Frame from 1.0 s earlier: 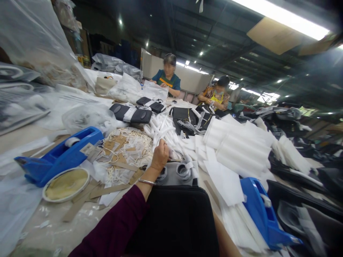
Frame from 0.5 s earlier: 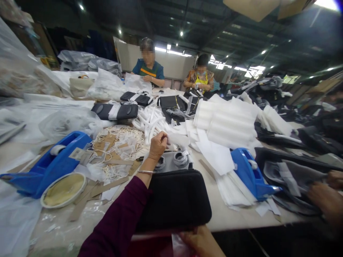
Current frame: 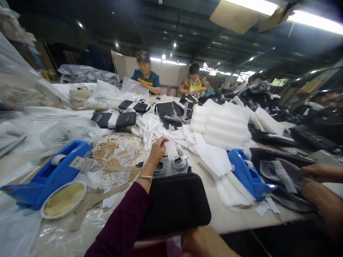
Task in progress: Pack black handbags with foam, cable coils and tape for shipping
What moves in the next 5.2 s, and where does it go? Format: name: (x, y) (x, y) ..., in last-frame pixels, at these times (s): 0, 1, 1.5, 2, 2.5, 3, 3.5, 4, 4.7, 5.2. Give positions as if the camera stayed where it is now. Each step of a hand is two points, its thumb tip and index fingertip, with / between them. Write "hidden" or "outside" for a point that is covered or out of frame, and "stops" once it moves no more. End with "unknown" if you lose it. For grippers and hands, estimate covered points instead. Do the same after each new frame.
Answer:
translucent wrapping strip: (171, 150) (167, 149) (168, 173) (168, 184) (171, 183) (170, 180) (171, 189) (171, 179) (173, 189) (172, 184)
translucent wrapping strip: (174, 246) hidden hidden hidden hidden hidden hidden hidden (176, 245) outside
left hand: (165, 146)/(169, 141) (167, 157)/(167, 150) unknown
right hand: (180, 251)/outside (163, 151)/(162, 154) (172, 182)/(164, 186) (171, 198)/(164, 200) (172, 205)/(165, 206) (171, 208)/(168, 208) (173, 210)/(167, 209) (166, 231)/(164, 215) (186, 246)/(181, 238) outside

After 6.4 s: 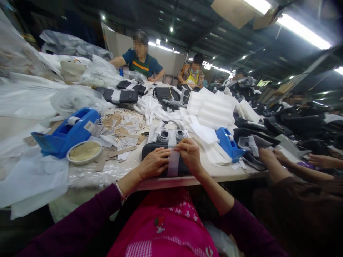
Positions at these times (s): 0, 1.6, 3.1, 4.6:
left hand: (169, 166)/(174, 163) (168, 162)/(177, 153) stops
right hand: (178, 148)/(174, 151) (259, 142)/(255, 142) (250, 148)/(248, 151) (171, 133)/(170, 130)

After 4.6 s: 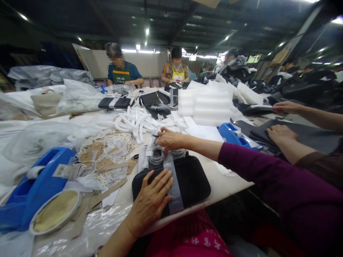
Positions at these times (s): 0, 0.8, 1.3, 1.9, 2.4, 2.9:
left hand: (167, 194)/(175, 180) (167, 194)/(175, 181) (155, 182)/(158, 168) (145, 177)/(145, 169) unknown
right hand: (165, 149)/(162, 146) (168, 135)/(161, 131) unknown

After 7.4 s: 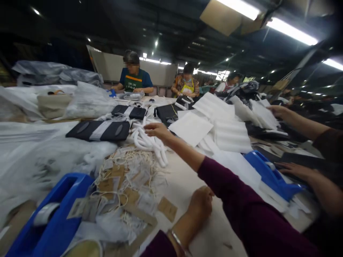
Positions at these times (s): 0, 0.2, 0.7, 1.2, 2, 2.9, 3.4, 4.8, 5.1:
brown paper hang tag: (167, 209) (167, 209) (167, 209) (167, 209) (167, 209) (167, 209) (160, 223) (161, 221) (149, 209)
left hand: (219, 198)/(220, 197) (210, 204)/(216, 204) (176, 222)/(177, 209) (156, 182)/(152, 174) (149, 214)/(149, 213) (149, 253)/(151, 248) outside outside outside
right hand: (143, 133)/(143, 130) (195, 161)/(192, 160) (222, 202)/(218, 203) (225, 205)/(221, 207) (224, 206)/(220, 207) (193, 230)/(181, 221) (181, 244)/(175, 239) (171, 229)/(169, 224) (158, 218)/(157, 217)

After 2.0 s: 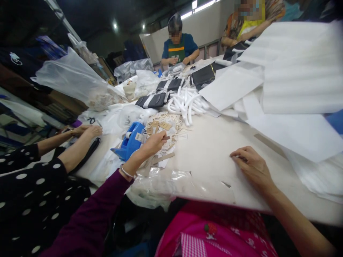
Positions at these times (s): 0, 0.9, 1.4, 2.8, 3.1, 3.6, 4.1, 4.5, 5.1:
brown paper hang tag: (181, 151) (181, 151) (178, 155) (178, 153) (170, 144) (174, 146) stops
long cardboard strip: hidden hidden hidden hidden hidden hidden hidden (152, 178) (168, 177)
white cardboard strip: hidden hidden hidden hidden hidden (158, 164) (153, 169) (152, 177) (167, 164)
narrow brown cardboard strip: hidden (170, 166) (170, 171) (170, 171) (170, 171) (172, 162) (184, 163) (191, 164) (191, 164)
left hand: (166, 143)/(167, 143) (164, 158)/(166, 158) (166, 165)/(159, 161) (160, 165)/(150, 163) (160, 165)/(151, 160) (155, 165)/(151, 161) (153, 169)/(149, 165) (154, 178)/(151, 177) (159, 166)/(168, 158)
right hand: (235, 157)/(232, 158) (194, 160)/(186, 152) (187, 166)/(183, 162) (182, 157)/(181, 155) (173, 148)/(173, 148) (187, 159)/(182, 157) (170, 169)/(164, 170) (145, 174)/(149, 176) (162, 174)/(159, 169)

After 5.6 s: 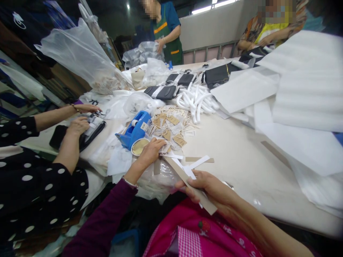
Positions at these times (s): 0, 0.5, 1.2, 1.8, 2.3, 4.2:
long cardboard strip: (190, 186) (232, 190) (247, 175) stops
white cardboard strip: (185, 169) (231, 175) (240, 156) (231, 157) stops
short cardboard strip: hidden hidden (220, 173) (213, 168) (208, 166) hidden
brown and white cardboard strip: hidden hidden (181, 164) (160, 132) (152, 156) hidden
left hand: (157, 149)/(168, 144) (154, 150)/(167, 142) (177, 159)/(179, 163) (154, 121)/(154, 121) (158, 163)/(152, 161) (169, 178)/(164, 178)
right hand: (186, 181)/(184, 182) (231, 191)/(221, 189) (256, 176)/(249, 175) (219, 171)/(217, 171) (207, 174)/(208, 171) unknown

